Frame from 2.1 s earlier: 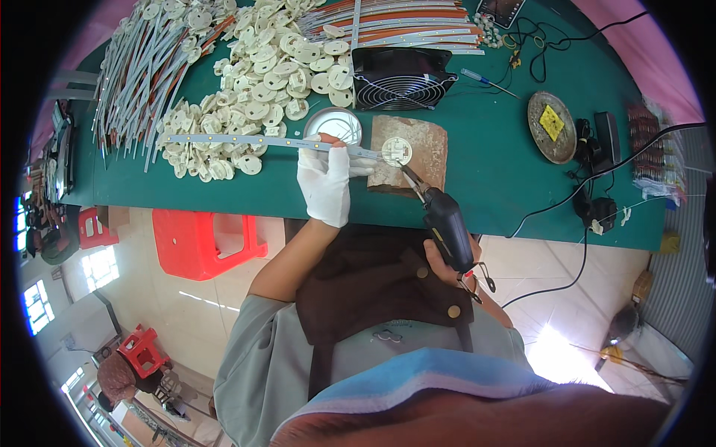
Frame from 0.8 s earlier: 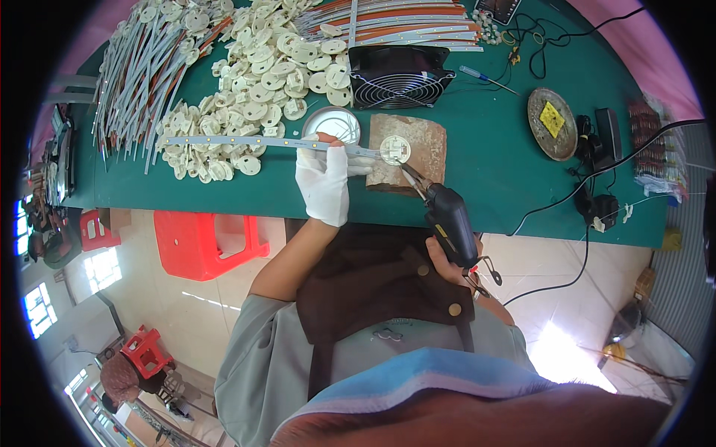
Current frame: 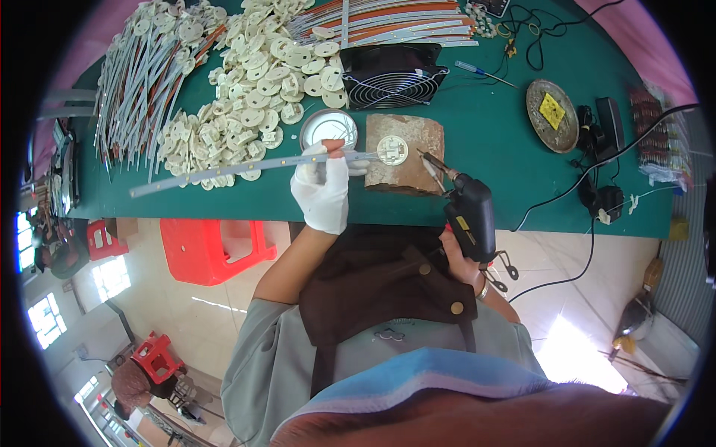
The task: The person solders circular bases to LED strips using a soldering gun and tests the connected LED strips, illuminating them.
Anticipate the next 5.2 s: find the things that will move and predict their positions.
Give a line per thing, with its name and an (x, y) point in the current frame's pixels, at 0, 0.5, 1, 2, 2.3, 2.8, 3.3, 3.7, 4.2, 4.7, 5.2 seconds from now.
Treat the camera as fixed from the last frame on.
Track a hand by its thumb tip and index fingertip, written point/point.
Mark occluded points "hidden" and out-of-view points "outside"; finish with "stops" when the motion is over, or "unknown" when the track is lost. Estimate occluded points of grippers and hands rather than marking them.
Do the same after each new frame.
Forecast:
black soldering gun: (471, 215) (472, 207) (473, 201) (476, 193) (473, 193) stops
long white LED strip: (255, 165) (255, 156) (252, 151) (250, 150) (247, 147) (251, 145) stops
left hand: (337, 152)/(336, 145) (358, 158)/(350, 149) (366, 159)/(357, 149) stops

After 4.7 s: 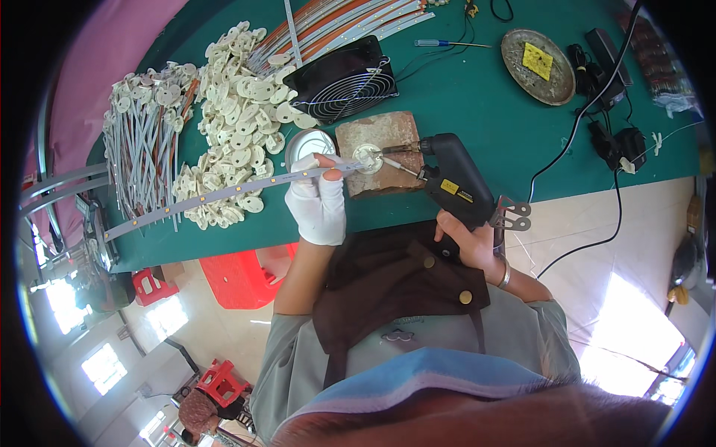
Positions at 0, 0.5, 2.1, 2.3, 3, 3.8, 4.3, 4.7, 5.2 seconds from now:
black soldering gun: (459, 177) (462, 175) (479, 170) (495, 166) (524, 158) (515, 152) (492, 147) (519, 141) (518, 130)
long white LED strip: (235, 190) (236, 188) (239, 186) (252, 180) (122, 153) hidden hidden hidden hidden
left hand: (336, 169)/(330, 164) (334, 170)/(331, 164) (334, 166)/(330, 162) (321, 165)/(323, 156) (139, 117)/(139, 108) (232, 171)/(218, 163) (228, 167)/(218, 166) (235, 163)/(228, 163) (202, 179)/(196, 177)
right hand: (440, 218)/(440, 216) (445, 215)/(442, 214) (455, 209)/(450, 206) (464, 205)/(459, 189) (499, 181)/(491, 162) (485, 180)/(475, 162) (471, 180)/(462, 167) (490, 160)/(486, 149) (491, 151)/(487, 140)

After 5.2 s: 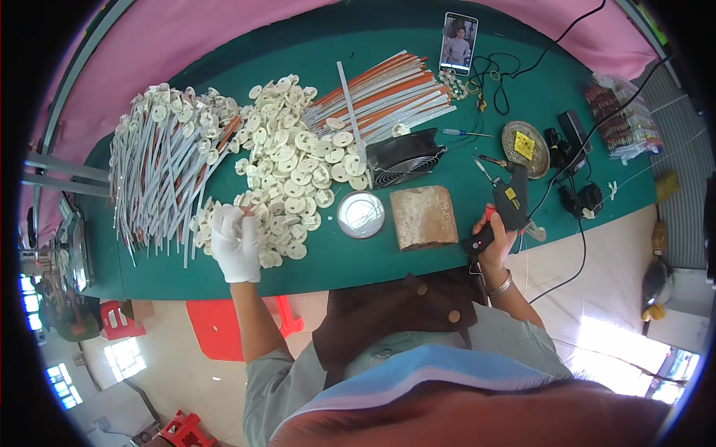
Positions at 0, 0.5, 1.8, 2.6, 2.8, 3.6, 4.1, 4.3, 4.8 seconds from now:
black soldering gun: (512, 197) (514, 194) (507, 201) (501, 212) (501, 220) (486, 243) (475, 243) stops
round white base: (256, 212) (408, 218) stops
left hand: (250, 216)/(246, 212) (397, 218)/(397, 208) (379, 205)/(376, 202) (355, 220)/(350, 218) (354, 220)/(351, 214) (405, 227)/(409, 227) stops
right hand: (494, 213)/(490, 205) (495, 209)/(490, 203) (486, 221)/(483, 209) (477, 236)/(475, 219) (476, 248)/(472, 228) (470, 271)/(469, 257) (460, 271)/(461, 251) stops

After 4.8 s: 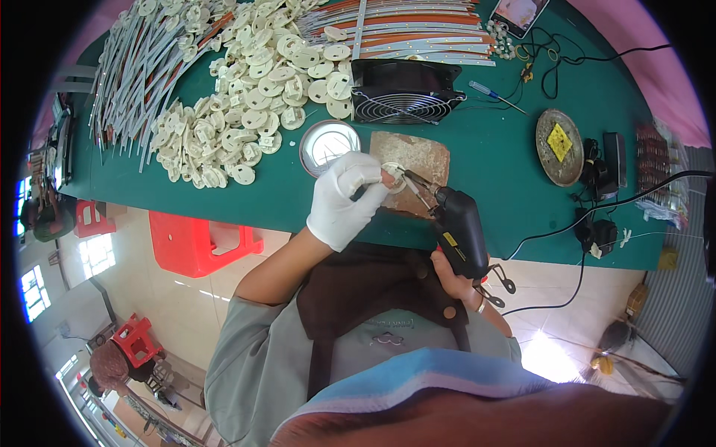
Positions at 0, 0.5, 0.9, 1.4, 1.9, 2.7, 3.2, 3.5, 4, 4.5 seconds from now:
black soldering gun: (461, 230) (462, 229) (462, 229) (471, 224) (481, 215) (487, 214) stops
round white base: (392, 178) (392, 178) (392, 178) (392, 178) (392, 175) (401, 173) (403, 172) (406, 172) (412, 163) (415, 166)
left hand: (386, 186)/(383, 182) (386, 187)/(383, 181) (387, 186)/(383, 180) (387, 185)/(380, 179) (378, 169)/(379, 165) (386, 169)/(387, 164) (383, 169)/(383, 162) (392, 168)/(386, 161) (399, 173)/(397, 164) (397, 167)/(402, 162)
right hand: (430, 257)/(439, 235) (429, 256)/(438, 240) (429, 255)/(437, 243) (437, 255)/(443, 239) (449, 245)/(449, 228) (455, 243)/(454, 226) stops

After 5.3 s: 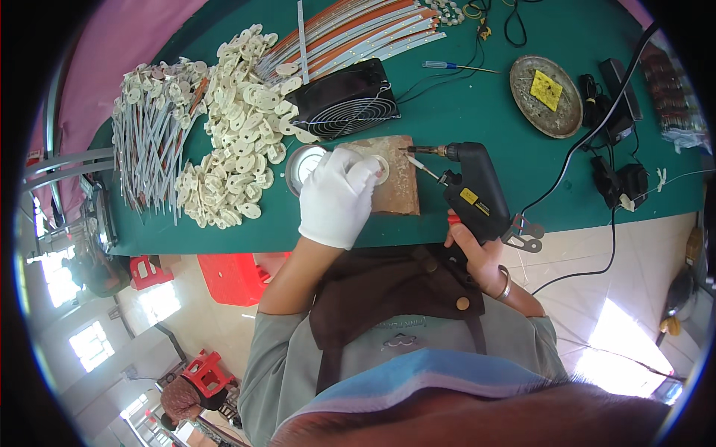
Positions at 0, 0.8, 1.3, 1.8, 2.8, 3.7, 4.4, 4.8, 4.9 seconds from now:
black soldering gun: (479, 189) (476, 189) (477, 191) (464, 196) (460, 195) (462, 195) (468, 194) (481, 190) (480, 187)
left hand: (371, 170)/(369, 165) (364, 175)/(363, 171) (366, 176)/(363, 171) (365, 177)/(362, 172) (365, 176)/(364, 173) (365, 176)/(362, 173) (366, 176)/(364, 172) (332, 168)/(326, 159) (279, 149)/(274, 145)
right hand: (455, 227)/(451, 210) (452, 229)/(449, 213) (453, 231)/(448, 215) (445, 238)/(440, 232) (442, 237)/(439, 246) (445, 236)/(442, 244) (450, 233)/(444, 240) (459, 231)/(449, 219) (459, 227)/(450, 215)

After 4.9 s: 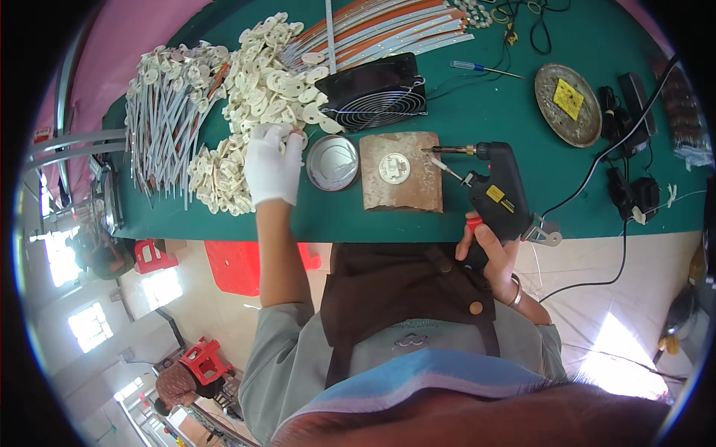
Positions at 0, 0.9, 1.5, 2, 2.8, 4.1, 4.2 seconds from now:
black soldering gun: (502, 189) (502, 184) (506, 184) (508, 185) (492, 225) (480, 231) (480, 231)
long white LED strip: (330, 36) (330, 36) (328, 28) (226, 95) (274, 177) (280, 176) (280, 175)
left hand: (301, 138)/(297, 133) (318, 151)/(318, 147) (342, 57)/(325, 61) (269, 111)/(259, 97) (334, 165)/(323, 166) (337, 165)/(328, 161) (337, 165)/(328, 161)
right hand: (480, 227)/(471, 215) (481, 221)/(473, 208) (483, 220)/(477, 207) (482, 224)/(476, 208) (464, 254)/(464, 240) (454, 261)/(463, 240) (454, 261)/(463, 240)

